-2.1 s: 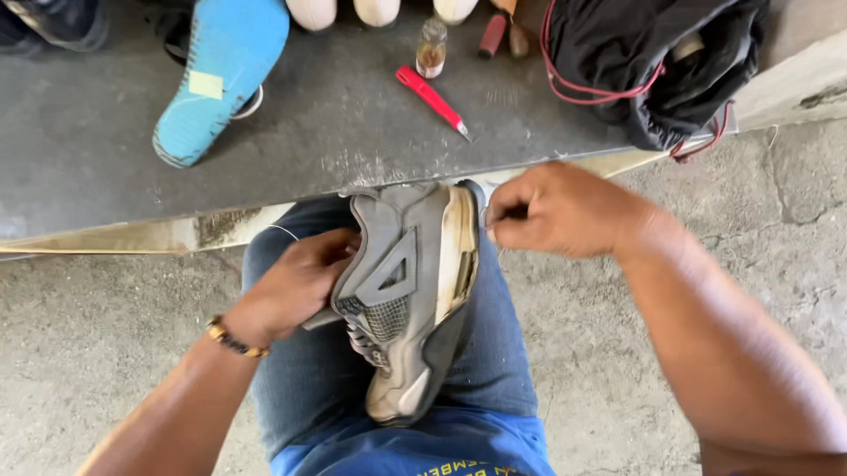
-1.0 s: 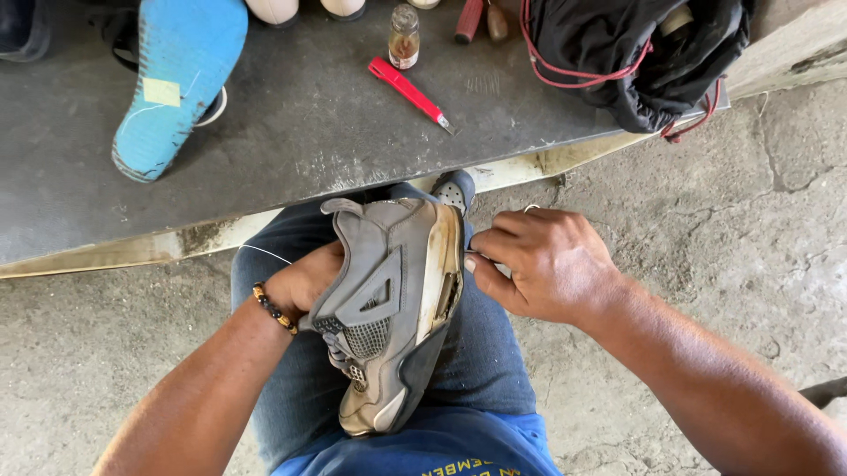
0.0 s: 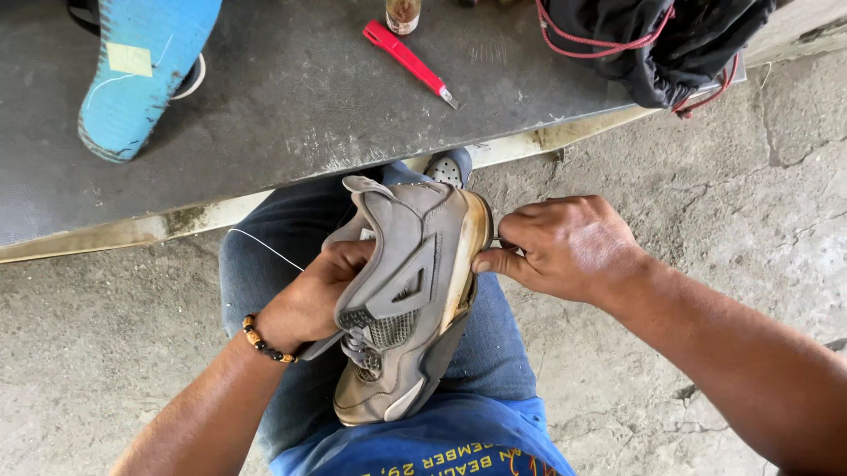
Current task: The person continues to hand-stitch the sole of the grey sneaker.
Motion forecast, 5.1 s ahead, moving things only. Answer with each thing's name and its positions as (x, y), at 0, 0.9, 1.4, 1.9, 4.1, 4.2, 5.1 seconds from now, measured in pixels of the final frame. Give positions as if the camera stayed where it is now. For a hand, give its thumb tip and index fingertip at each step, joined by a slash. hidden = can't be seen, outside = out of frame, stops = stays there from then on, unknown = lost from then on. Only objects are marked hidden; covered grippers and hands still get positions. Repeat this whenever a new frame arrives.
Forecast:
grey sneaker: (408, 296) (410, 288) (398, 293) (385, 290) (381, 292) (383, 291) (388, 295)
stitching awl: (508, 243) (519, 227) (499, 234) (488, 248) hidden hidden (500, 223)
white thread: (267, 247) (276, 235) (273, 239) (477, 239) (640, 225) (625, 211) (490, 232)
left hand: (408, 293)/(422, 294) (402, 283)/(405, 273) (364, 265)/(369, 268) (267, 240)/(262, 231) (349, 258)/(373, 244) (355, 257)/(380, 248) (340, 256)/(353, 268)
right hand: (472, 270)/(527, 264) (517, 239)/(506, 268) (459, 283)/(494, 269) (456, 276)/(491, 284) outside outside (449, 262)/(490, 252)

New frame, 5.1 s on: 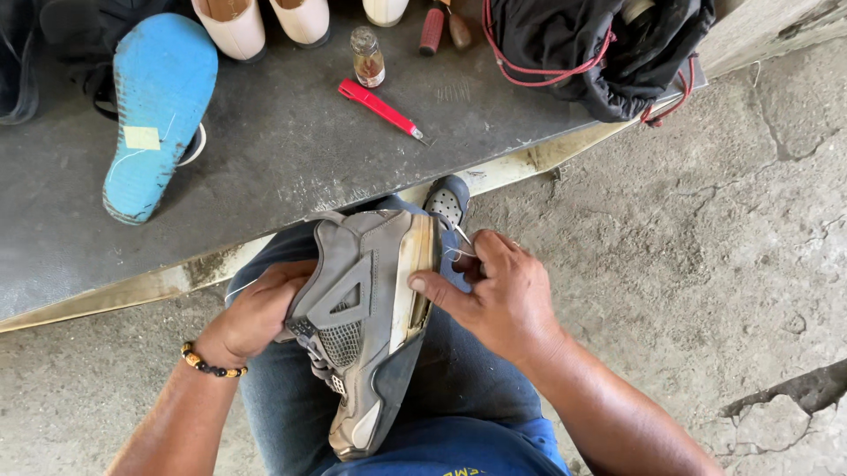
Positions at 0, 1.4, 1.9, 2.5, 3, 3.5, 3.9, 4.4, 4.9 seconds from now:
grey sneaker: (368, 320) (373, 319) (369, 321) (375, 317) (380, 302) (377, 299) (380, 320) (372, 312) (378, 311)
stitching awl: (466, 242) (492, 294) (472, 295) (477, 286) (465, 282) (464, 278) (467, 273) (466, 254) (459, 254)
white thread: (457, 251) (447, 245) (447, 245) (447, 245) (447, 245) (447, 245) (447, 245) (296, 272) (282, 280)
left hand: (321, 287)/(338, 298) (351, 316)/(376, 292) (341, 314)/(366, 292) (363, 327)/(389, 287) (383, 319)/(406, 271) (369, 315)/(392, 287) (351, 259)/(386, 287) (288, 290)/(285, 281) (308, 278)/(340, 266)
right hand: (419, 283)/(463, 270) (511, 316)/(480, 290) (476, 314)/(455, 288) (494, 299)/(460, 287) (473, 289)/(451, 283) (460, 284)/(465, 289) (456, 280)/(456, 284) (452, 258)/(445, 265) (462, 269)/(465, 261)

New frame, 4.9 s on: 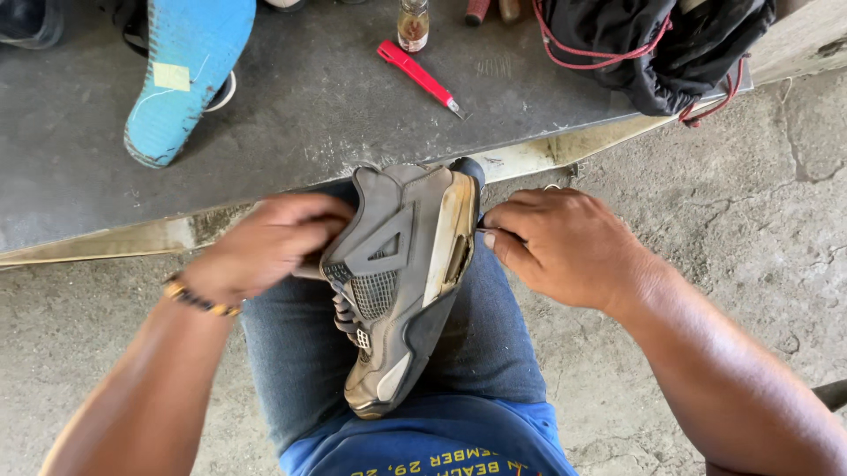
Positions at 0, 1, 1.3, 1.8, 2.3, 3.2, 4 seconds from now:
grey sneaker: (400, 280) (408, 288) (414, 287) (396, 290) (384, 283) (385, 288) (385, 294)
stitching awl: (490, 231) (494, 248) (530, 241) (706, 228) (481, 243) (509, 256) hidden
white thread: (307, 238) (279, 251) (280, 251) (576, 243) (275, 239) (482, 246) (592, 249)
left hand: (331, 240)/(362, 233) (387, 268)/(401, 270) (399, 273)/(414, 263) (375, 282)/(389, 243) (192, 249)/(175, 294) (339, 237)/(353, 248) (336, 228)/(373, 243)
right hand: (492, 245)/(494, 239) (467, 267)/(522, 274) (491, 266)/(557, 262) (708, 238)/(662, 283) (416, 294)/(470, 281) (511, 264)/(497, 254) outside/(842, 314)

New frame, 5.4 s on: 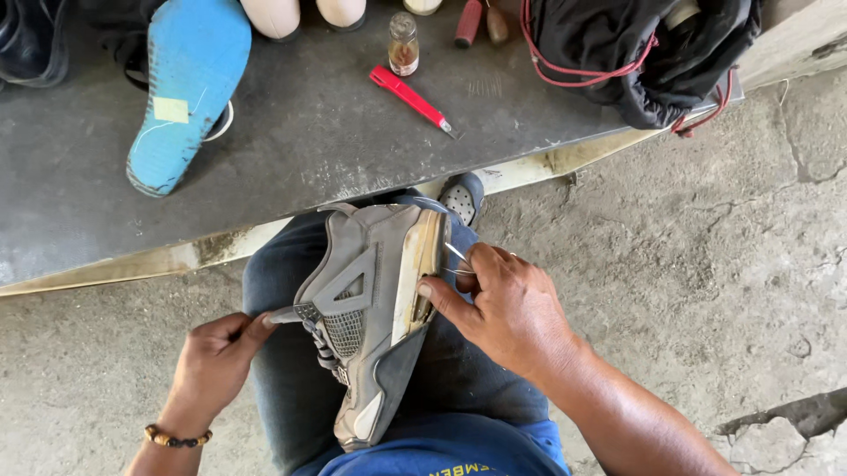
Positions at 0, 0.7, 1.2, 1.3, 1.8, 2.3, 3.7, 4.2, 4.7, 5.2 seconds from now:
grey sneaker: (375, 315) (397, 311) (382, 313) (384, 312) (386, 313) (390, 315) (402, 298) (420, 308) stops
stitching awl: (461, 257) (530, 258) (504, 300) (496, 299) (488, 295) (483, 291) (492, 255) (502, 239) (491, 242) (492, 245)
white thread: (458, 271) (279, 248) (279, 248) (279, 248) (279, 248) (279, 248) (279, 248) (289, 236) (349, 218) (250, 287)
left hand: (272, 328)/(245, 366) (375, 315)/(400, 290) (340, 290)/(371, 274) (344, 288)/(374, 269) (343, 291)/(377, 277) (354, 307)/(379, 305) (379, 275)/(405, 276) (359, 271)/(360, 259) (317, 238)/(329, 233) (405, 278)/(408, 286)
right hand: (431, 295)/(479, 293) (510, 278)/(499, 265) (510, 333)/(493, 292) (507, 325)/(485, 291) (496, 320)/(476, 290) (507, 314)/(478, 288) (478, 266)/(485, 273) (488, 253)/(492, 251) (499, 244)/(504, 254) (484, 251)/(498, 265)

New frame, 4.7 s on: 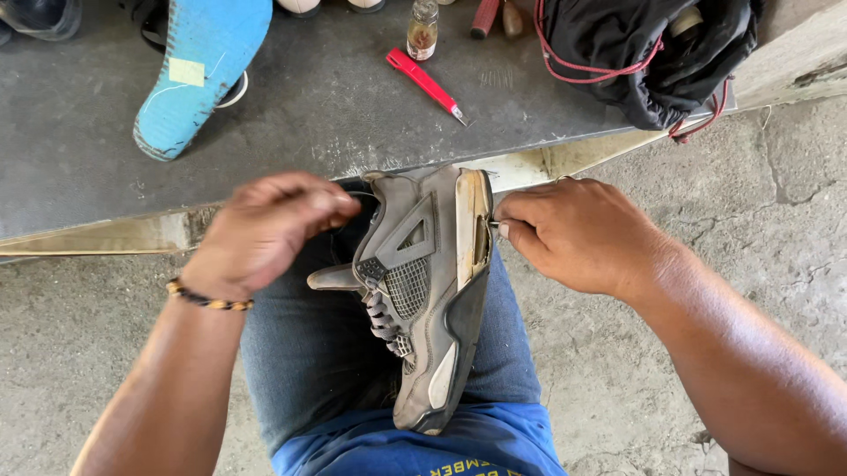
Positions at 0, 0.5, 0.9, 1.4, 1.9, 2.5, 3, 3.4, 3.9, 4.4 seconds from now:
grey sneaker: (426, 288) (426, 288) (434, 284) (417, 284) (414, 277) (404, 280) stops
stitching awl: (500, 223) (502, 226) (534, 217) (695, 166) (504, 218) (526, 224) (528, 236) (533, 233) (539, 230) (491, 215)
white thread: (360, 194) (256, 256) (285, 255) (572, 202) (301, 217) (495, 212) (498, 221) (687, 189) (511, 216) (474, 230)
left hand: (331, 207)/(343, 204) (412, 256)/(414, 266) (428, 261)/(419, 285) (395, 283)/(406, 229) (220, 225)/(209, 264) (362, 237)/(365, 226) (384, 263)/(396, 245) (360, 231)/(369, 234) (376, 234)/(389, 236) (343, 244)/(331, 260)
right hand: (509, 224)/(511, 237) (494, 229)/(505, 246) (495, 236)/(569, 241) (661, 193)/(660, 219) (449, 270)/(498, 268) (527, 233)/(515, 221) (535, 248)/(523, 236) (814, 316)/(805, 307) (537, 241)/(517, 226) (453, 248)/(494, 246)

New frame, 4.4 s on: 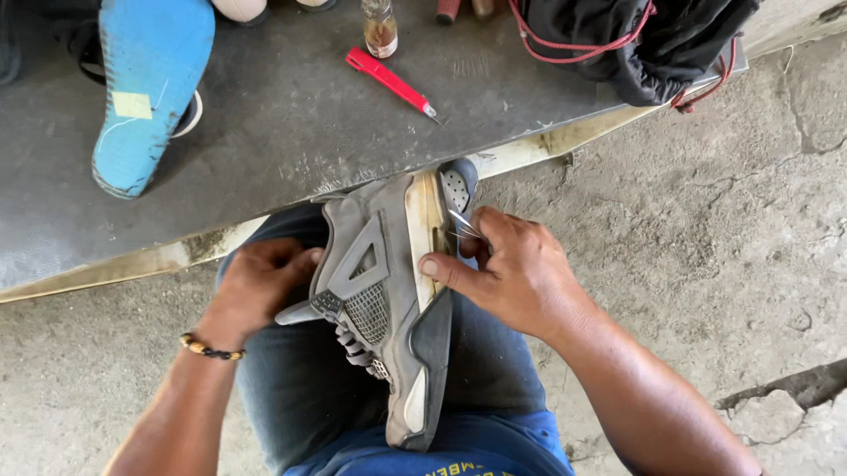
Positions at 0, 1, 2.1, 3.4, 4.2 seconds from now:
stitching awl: (467, 226) (489, 266) (477, 247) (465, 235) (466, 246)
white thread: (458, 234) (228, 298) (228, 298) (228, 298) (319, 225)
left hand: (325, 259)/(315, 276) (351, 294)/(372, 269) (387, 308)/(401, 262) (331, 267)/(353, 260) (263, 241)/(281, 246)
right hand: (428, 267)/(474, 258) (498, 293)/(475, 259) (512, 260)/(474, 248) (458, 254)/(472, 247) (474, 252)/(485, 263)

